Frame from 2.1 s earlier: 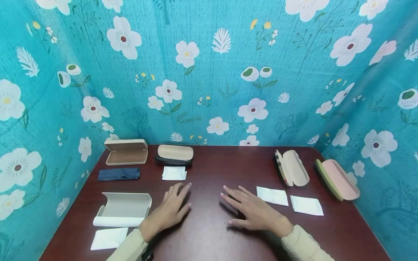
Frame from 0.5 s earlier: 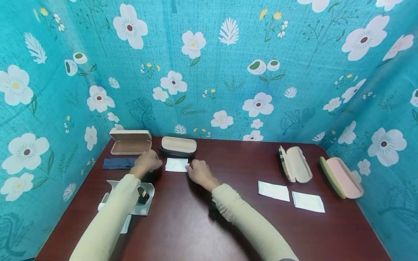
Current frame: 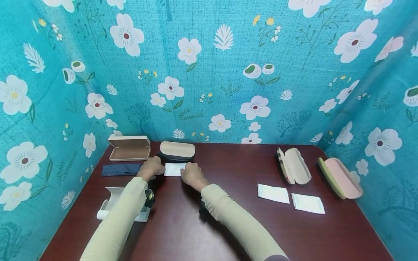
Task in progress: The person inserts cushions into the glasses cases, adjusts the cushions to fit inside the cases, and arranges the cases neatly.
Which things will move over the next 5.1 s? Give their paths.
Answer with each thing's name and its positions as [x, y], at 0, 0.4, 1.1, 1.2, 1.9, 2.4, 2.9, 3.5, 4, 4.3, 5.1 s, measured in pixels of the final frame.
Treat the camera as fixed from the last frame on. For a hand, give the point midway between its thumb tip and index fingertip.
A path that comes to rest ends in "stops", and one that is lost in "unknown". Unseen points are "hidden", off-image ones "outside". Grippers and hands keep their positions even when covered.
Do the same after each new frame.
folded white cloth cushion: [175, 170] [176, 169] [176, 169] [176, 169] [177, 170] [177, 170] [176, 169] [173, 151] [174, 148] [175, 148] [174, 157]
left hand: [164, 170] [168, 172] [170, 170] [171, 170] [172, 171] [170, 172] [166, 169] [164, 152] [165, 148] [166, 149] [164, 156]
right hand: [186, 172] [189, 170] [188, 171] [189, 171] [189, 172] [193, 173] [188, 173] [189, 153] [187, 153] [188, 153] [187, 159]

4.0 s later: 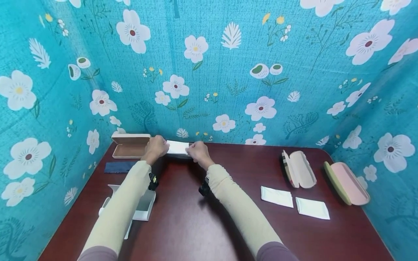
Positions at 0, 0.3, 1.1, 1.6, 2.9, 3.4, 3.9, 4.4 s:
folded white cloth cushion: [178, 148] [178, 147] [177, 156] [178, 156] [178, 159] [178, 159] [178, 159] hidden
left hand: [168, 148] [169, 148] [167, 155] [169, 156] [174, 150] [174, 154] stops

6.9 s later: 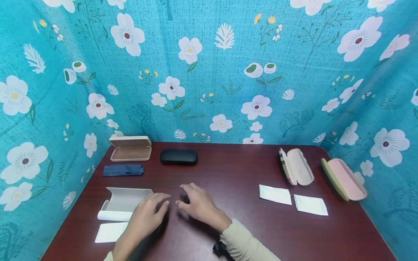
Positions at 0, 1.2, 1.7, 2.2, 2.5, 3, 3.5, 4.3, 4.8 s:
left hand: [173, 200] [129, 231] [96, 237] [101, 236] [101, 235] [103, 236] [103, 239] [105, 240] [105, 242]
right hand: [182, 194] [153, 234] [141, 246] [134, 238] [132, 232] [137, 233] [136, 233] [135, 241] [135, 242]

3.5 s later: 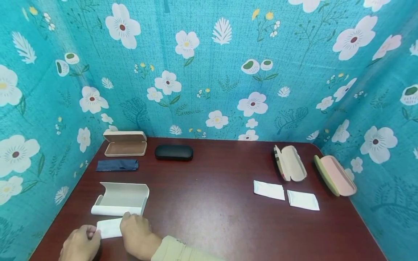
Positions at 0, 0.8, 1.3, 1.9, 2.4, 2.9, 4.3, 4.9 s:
folded white cloth cushion: [111, 228] [110, 230] [111, 231] [112, 230] [114, 209] [118, 196] [122, 198] [122, 200]
left hand: [96, 235] [99, 236] [99, 238] [100, 234] [101, 212] [105, 198] [110, 197] [103, 187]
right hand: [131, 229] [130, 237] [130, 238] [132, 234] [128, 212] [133, 199] [136, 200] [130, 191]

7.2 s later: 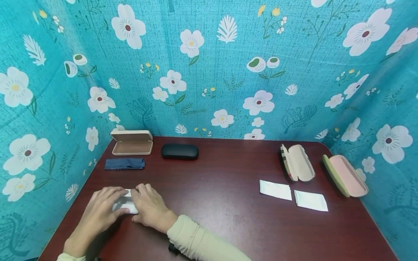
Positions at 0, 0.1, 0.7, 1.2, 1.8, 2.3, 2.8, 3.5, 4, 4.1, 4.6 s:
left hand: [131, 202] [130, 203] [129, 201] [128, 200] [128, 197] [127, 187] [123, 177] [118, 170] [111, 166] stops
right hand: [135, 206] [134, 207] [134, 213] [132, 215] [134, 203] [138, 193] [139, 187] [141, 172] [142, 169] [142, 169] [146, 165]

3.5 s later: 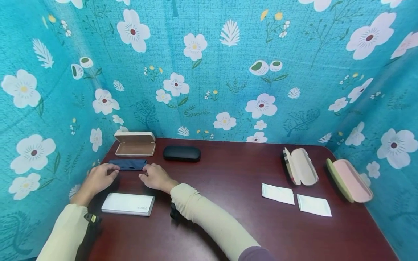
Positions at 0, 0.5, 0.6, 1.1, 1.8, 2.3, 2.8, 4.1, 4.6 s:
left hand: [121, 171] [114, 166] [113, 166] [113, 166] [111, 169] [112, 170] [111, 169] [115, 172] [115, 173]
right hand: [144, 173] [145, 170] [145, 170] [148, 166] [146, 164] [145, 164] [147, 165] stops

